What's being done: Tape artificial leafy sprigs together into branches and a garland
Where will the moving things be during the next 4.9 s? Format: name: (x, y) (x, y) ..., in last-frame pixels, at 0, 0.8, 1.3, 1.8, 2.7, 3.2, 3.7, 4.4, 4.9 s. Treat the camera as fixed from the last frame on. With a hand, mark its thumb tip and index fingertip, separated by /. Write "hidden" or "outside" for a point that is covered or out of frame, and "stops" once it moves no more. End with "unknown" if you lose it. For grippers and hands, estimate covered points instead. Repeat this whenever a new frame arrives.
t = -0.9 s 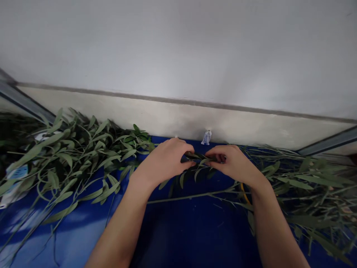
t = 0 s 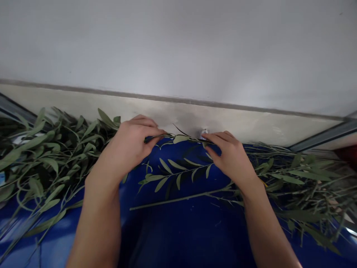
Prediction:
artificial olive leaf sprig: (180, 138) (233, 86) (332, 81) (339, 117) (332, 115) (332, 116) (305, 121) (336, 125) (338, 125)
small white and purple glue tube: (205, 133) (205, 133) (205, 133) (205, 136) (206, 142) (206, 142) (207, 142) (198, 138) (196, 136)
left hand: (165, 135)/(170, 137) (206, 163)/(217, 160) (201, 141)/(201, 135) unknown
right hand: (209, 147)/(201, 137) (245, 143)/(250, 151) (236, 133)/(234, 136) (234, 132)/(233, 131) (227, 134)/(229, 138) (228, 134)/(229, 137) (223, 135)/(225, 137) (240, 128)/(241, 127) (246, 125)/(247, 126)

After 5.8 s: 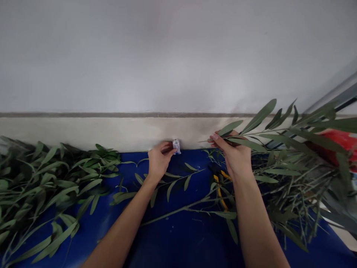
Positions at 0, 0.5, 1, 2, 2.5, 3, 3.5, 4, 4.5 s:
artificial olive leaf sprig: (284, 130) (334, 144) outside outside outside (338, 175) (281, 171) (281, 171) hidden
artificial olive leaf sprig: (161, 185) (161, 185) (161, 185) (161, 185) (161, 185) (161, 185) (161, 185) (161, 185) (150, 156)
long green branch stem with leaves: (177, 211) (177, 211) (177, 211) (159, 214) (161, 214) (163, 207) (156, 205) (170, 206) (170, 206)
left hand: (177, 148)/(174, 147) (212, 180)/(215, 177) (235, 189)/(233, 189) (238, 190)/(239, 197) (239, 190)/(239, 197) (238, 188)/(238, 196) (232, 197)/(230, 188) (158, 165)/(162, 160) (117, 136)/(127, 137)
right hand: (213, 135)/(217, 135) (253, 139)/(255, 139) (301, 173)/(299, 174) (298, 180)/(297, 182) (297, 179)/(294, 180) (284, 177)/(279, 178) (315, 183)/(313, 196) (192, 174)/(185, 171) (200, 159)/(199, 161)

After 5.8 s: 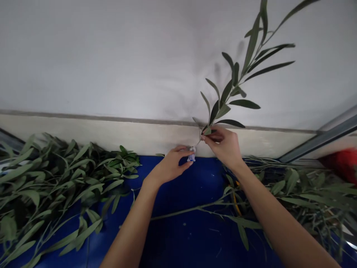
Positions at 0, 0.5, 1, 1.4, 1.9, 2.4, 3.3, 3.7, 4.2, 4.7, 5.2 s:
artificial olive leaf sprig: (243, 78) (230, 81) (220, 88) (236, 82) (241, 84) (251, 84) (266, 109) (267, 112) (311, 144) (318, 175) (316, 175)
small narrow green leaf piece: (162, 155) (162, 155) (162, 155) (162, 155) (162, 155) (162, 155) (166, 158) (160, 167) (153, 175) stops
left hand: (192, 162)/(198, 155) (193, 166)/(197, 156) (194, 168)/(197, 160) (193, 167)/(195, 159) (192, 167)/(193, 159) (184, 165)/(187, 160) (166, 162)/(165, 162) (152, 169)/(154, 168) (212, 188)/(209, 187) (221, 203)/(219, 199) (219, 204)/(218, 199)
right hand: (202, 137)/(204, 134) (198, 140)/(197, 137) (196, 142)/(196, 140) (199, 139)/(199, 136) (201, 139)/(201, 136) (206, 140)/(206, 138) (210, 142)/(213, 140) (210, 144)/(214, 141) (243, 168)/(246, 167) (247, 192)/(250, 192) (244, 192)/(246, 193)

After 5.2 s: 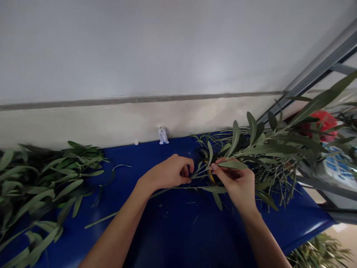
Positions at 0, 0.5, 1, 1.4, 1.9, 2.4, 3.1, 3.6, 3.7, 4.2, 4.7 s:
artificial olive leaf sprig: (273, 136) (260, 140) (253, 146) (253, 146) hidden hidden hidden hidden hidden hidden (260, 98)
long green branch stem with leaves: (162, 191) (162, 190) (165, 190) (166, 195) (166, 195) (166, 195) (166, 195) (166, 195) (166, 195) (177, 185) (193, 157)
left hand: (191, 182)/(191, 178) (191, 183)/(189, 176) (189, 184)/(187, 176) (135, 164)/(138, 161) (94, 169)/(102, 165) (100, 164)/(108, 159) (113, 162)/(120, 154) (113, 162)/(120, 157) (117, 163)/(123, 159) (180, 196)/(180, 189) (201, 165)/(205, 165)
right hand: (213, 166)/(215, 166) (208, 167)/(212, 168) (230, 170)/(239, 168) (177, 156)/(184, 161) (136, 149)/(140, 149) (137, 152)/(134, 150) (141, 147)/(143, 148) (137, 150)/(141, 150) (137, 151)/(141, 151) (180, 154)/(186, 169) (193, 214)/(202, 222)

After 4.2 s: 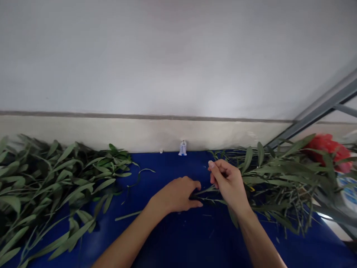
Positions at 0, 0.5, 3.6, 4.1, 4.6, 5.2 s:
long green branch stem with leaves: (192, 196) (212, 169) hidden hidden hidden hidden
left hand: (200, 204)/(199, 197) (227, 173)/(227, 175) (161, 160)/(167, 149) (169, 162)/(173, 151) (199, 182)/(204, 171) (207, 180)/(211, 173)
right hand: (208, 162)/(210, 176) (217, 219)/(224, 229) unknown

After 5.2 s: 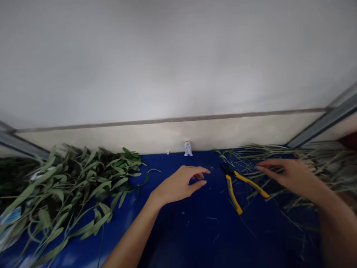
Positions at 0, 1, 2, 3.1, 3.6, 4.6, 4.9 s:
bare forked green stem: hidden (253, 168) (194, 164) hidden (171, 206) (154, 205) (154, 205)
left hand: (208, 183)/(214, 175) (230, 185)/(233, 174) (164, 154)/(163, 154) (157, 163)/(160, 142) (136, 144)/(128, 126) (142, 148)/(145, 144) (150, 158)/(153, 157)
right hand: (263, 170)/(259, 170) (268, 162)/(263, 155) (232, 174)/(230, 162) unknown

